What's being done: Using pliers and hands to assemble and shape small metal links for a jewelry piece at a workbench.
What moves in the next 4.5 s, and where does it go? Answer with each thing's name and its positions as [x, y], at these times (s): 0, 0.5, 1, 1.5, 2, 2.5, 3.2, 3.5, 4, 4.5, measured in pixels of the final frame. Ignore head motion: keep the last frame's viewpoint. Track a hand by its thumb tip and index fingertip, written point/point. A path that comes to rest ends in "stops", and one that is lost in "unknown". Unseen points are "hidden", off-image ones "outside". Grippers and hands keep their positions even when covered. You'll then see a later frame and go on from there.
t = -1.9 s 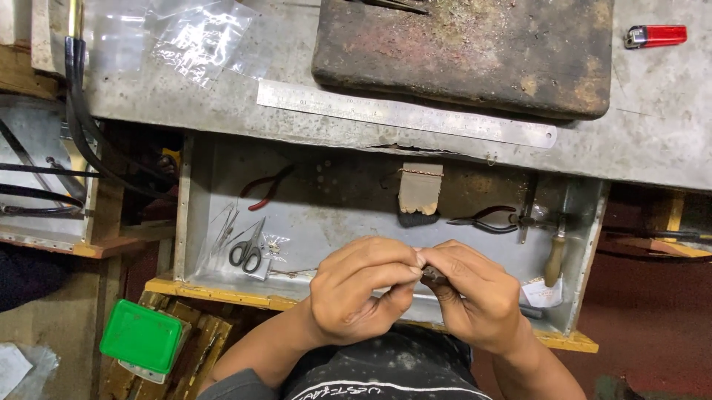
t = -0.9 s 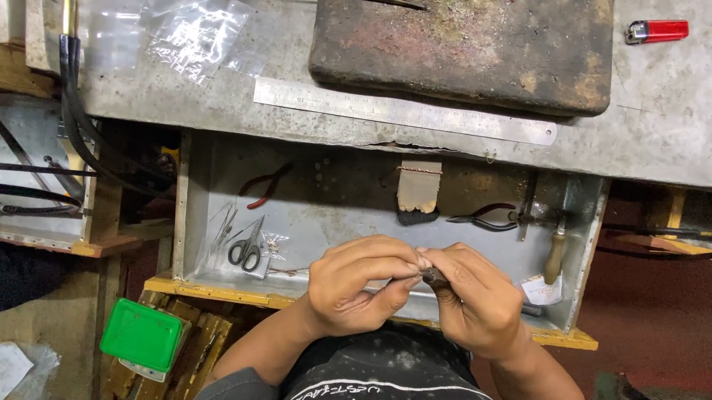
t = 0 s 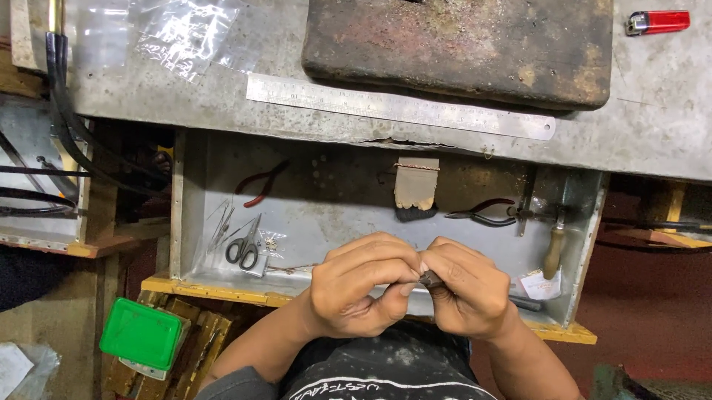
red-handled pointed pliers: [432, 280] [434, 283] [438, 276] [434, 240] [452, 245] stops
thin twisted metal chain: [416, 167] [416, 167] [416, 167] [416, 167] [416, 167] [416, 167] [416, 167] [406, 242] [363, 242] [298, 242]
left hand: [409, 285]/[414, 276] [411, 290]/[415, 291] [408, 283]/[419, 273] [403, 262]/[408, 259] [451, 249]/[453, 252] [431, 203]/[441, 197] [443, 212]/[435, 207] [497, 266]/[509, 254] [362, 209]/[348, 242] [318, 221]/[322, 244]
right hand: [420, 271]/[416, 262] [435, 264]/[417, 267] [434, 261]/[413, 267] [430, 249]/[420, 237] [448, 255]/[451, 252] [486, 214]/[489, 210] [482, 218]/[489, 208] [482, 218]/[485, 213] [466, 223]/[462, 223] [461, 235]/[458, 235]

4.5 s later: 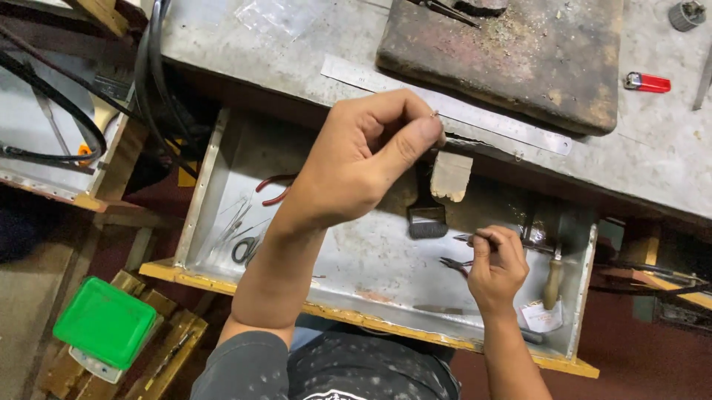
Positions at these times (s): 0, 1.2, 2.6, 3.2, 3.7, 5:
thin twisted metal chain: [438, 120] [508, 176] [506, 178] [505, 179] [507, 179] [518, 173]
left hand: [437, 124]/[429, 152] [481, 197]/[486, 202] [484, 198]/[477, 208] [482, 203]/[478, 207] [484, 205]/[482, 206] [488, 194]/[495, 187]
right hand: [482, 235]/[479, 235] [490, 210]/[515, 211] [485, 209]/[508, 215] [485, 218]/[511, 222] [493, 213]/[542, 225] [501, 208]/[543, 219]

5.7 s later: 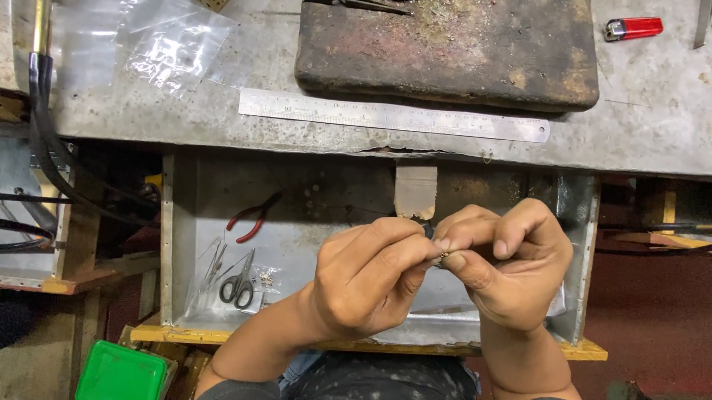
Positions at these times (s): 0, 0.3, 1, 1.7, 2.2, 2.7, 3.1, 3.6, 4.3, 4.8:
thin twisted metal chain: [439, 257] [440, 260] [436, 261] [441, 264] hidden hidden hidden [440, 250] [437, 240] [439, 262]
left hand: [426, 262]/[438, 241] [424, 266]/[438, 249] [420, 264]/[433, 249] [422, 267]/[436, 252] [426, 269]/[433, 253] [422, 271]/[431, 257] [423, 260]/[439, 252] [429, 246]/[435, 242] [437, 243]/[438, 234] [443, 251]/[441, 258]
right hand: [454, 255]/[504, 252] [451, 259]/[504, 249] [451, 258]/[501, 248] [450, 263]/[502, 254] [446, 259]/[499, 263] [446, 265]/[502, 263] [450, 257]/[505, 261] [450, 251]/[493, 269] [452, 249]/[481, 260] [450, 257]/[489, 253]

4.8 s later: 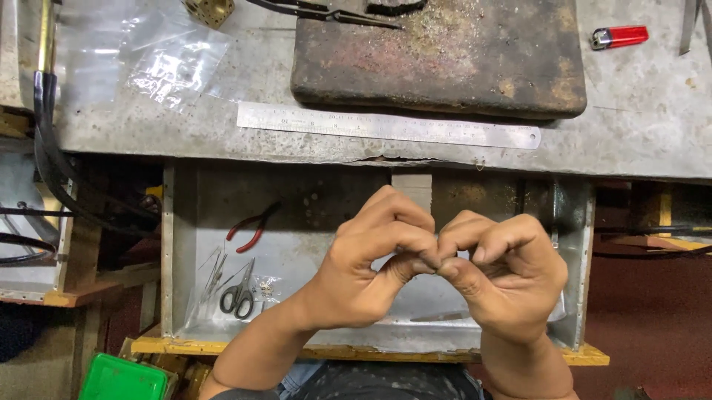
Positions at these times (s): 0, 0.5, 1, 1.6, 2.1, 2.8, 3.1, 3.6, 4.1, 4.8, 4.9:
red-handled pointed pliers: [444, 272] [444, 272] [444, 272] [444, 272] [444, 272] [444, 272] [444, 272] [454, 274] [461, 268] [534, 290] [512, 291]
thin twisted metal chain: [435, 268] [430, 263] [443, 263] [436, 257] [426, 245] [388, 239] [375, 237] [354, 233] [362, 241] [415, 269] [420, 272]
left hand: [438, 257]/[436, 263] [424, 254]/[425, 260] [443, 262]/[444, 250] [428, 259]/[430, 256] [418, 249]/[417, 254] [354, 189]/[367, 183] [406, 185]/[417, 181] [341, 220]/[345, 230] [354, 228]/[356, 244] [400, 261]/[402, 276] [409, 269]/[409, 276]
right hand: [446, 263]/[484, 259] [433, 267]/[429, 260] [453, 260]/[450, 260] [445, 261]/[444, 255] [434, 254]/[439, 241] [485, 257]/[485, 248] [468, 272]/[471, 268] [453, 283]/[463, 276] [469, 271]/[470, 273] [500, 289]/[470, 266] [478, 290]/[451, 269]

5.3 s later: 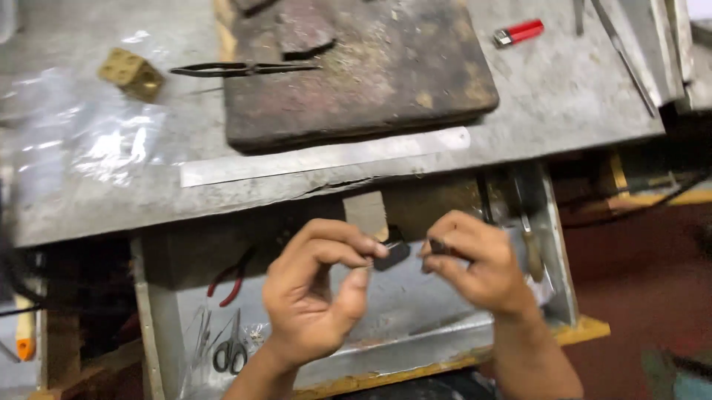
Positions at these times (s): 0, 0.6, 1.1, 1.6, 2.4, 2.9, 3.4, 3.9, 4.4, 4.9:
red-handled pointed pliers: [441, 248] [476, 279] [476, 279] [476, 279] [476, 279] [476, 279] [476, 279] [476, 279] [476, 279] hidden
dark-handled pliers: hidden [450, 242] [459, 283] [407, 282] [417, 290] [421, 291] [422, 292] [424, 295] [425, 298] [422, 280]
thin twisted metal chain: [370, 264] [356, 281] [362, 291] [400, 286] [409, 276] [397, 247] [396, 247] [401, 250] [403, 253] [394, 255]
left hand: [362, 265]/[363, 270] [348, 284]/[349, 287] [356, 292]/[354, 297] [390, 294]/[389, 287] [406, 286]/[401, 276] [398, 290]/[406, 272] [399, 290]/[405, 274] [402, 289]/[408, 273] [401, 296]/[410, 279] [385, 272]/[391, 272]
right hand: [424, 257]/[424, 260] [471, 244]/[448, 232] [418, 317]/[421, 292] [389, 284]/[390, 286] [396, 287]/[400, 276] [400, 273]/[404, 275] [396, 274]/[394, 254] [400, 275]/[395, 267] [403, 278]/[398, 267] [423, 251]/[405, 246]

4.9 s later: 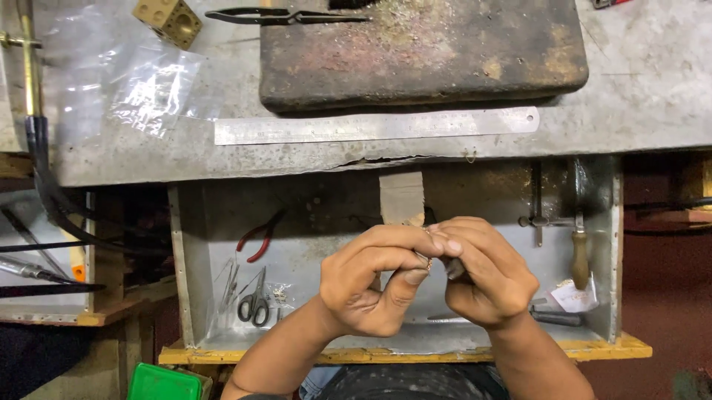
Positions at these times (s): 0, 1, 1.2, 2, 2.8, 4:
dark-handled pliers: [451, 266] [456, 267] [455, 266] [456, 265] [504, 281] [496, 263]
thin twisted metal chain: [429, 250] [437, 274] [436, 272] [439, 272] [456, 268] [450, 266]
left hand: [417, 267]/[423, 267] [425, 273]/[432, 271] [424, 269]/[433, 271] [432, 266]/[439, 267] [451, 267]/[453, 270] [448, 268]/[447, 270]
right hand: [460, 244]/[442, 237] [447, 265]/[455, 231] [446, 267]/[454, 231] [465, 253]/[456, 234] [459, 273]/[458, 265] [459, 264]/[455, 260]

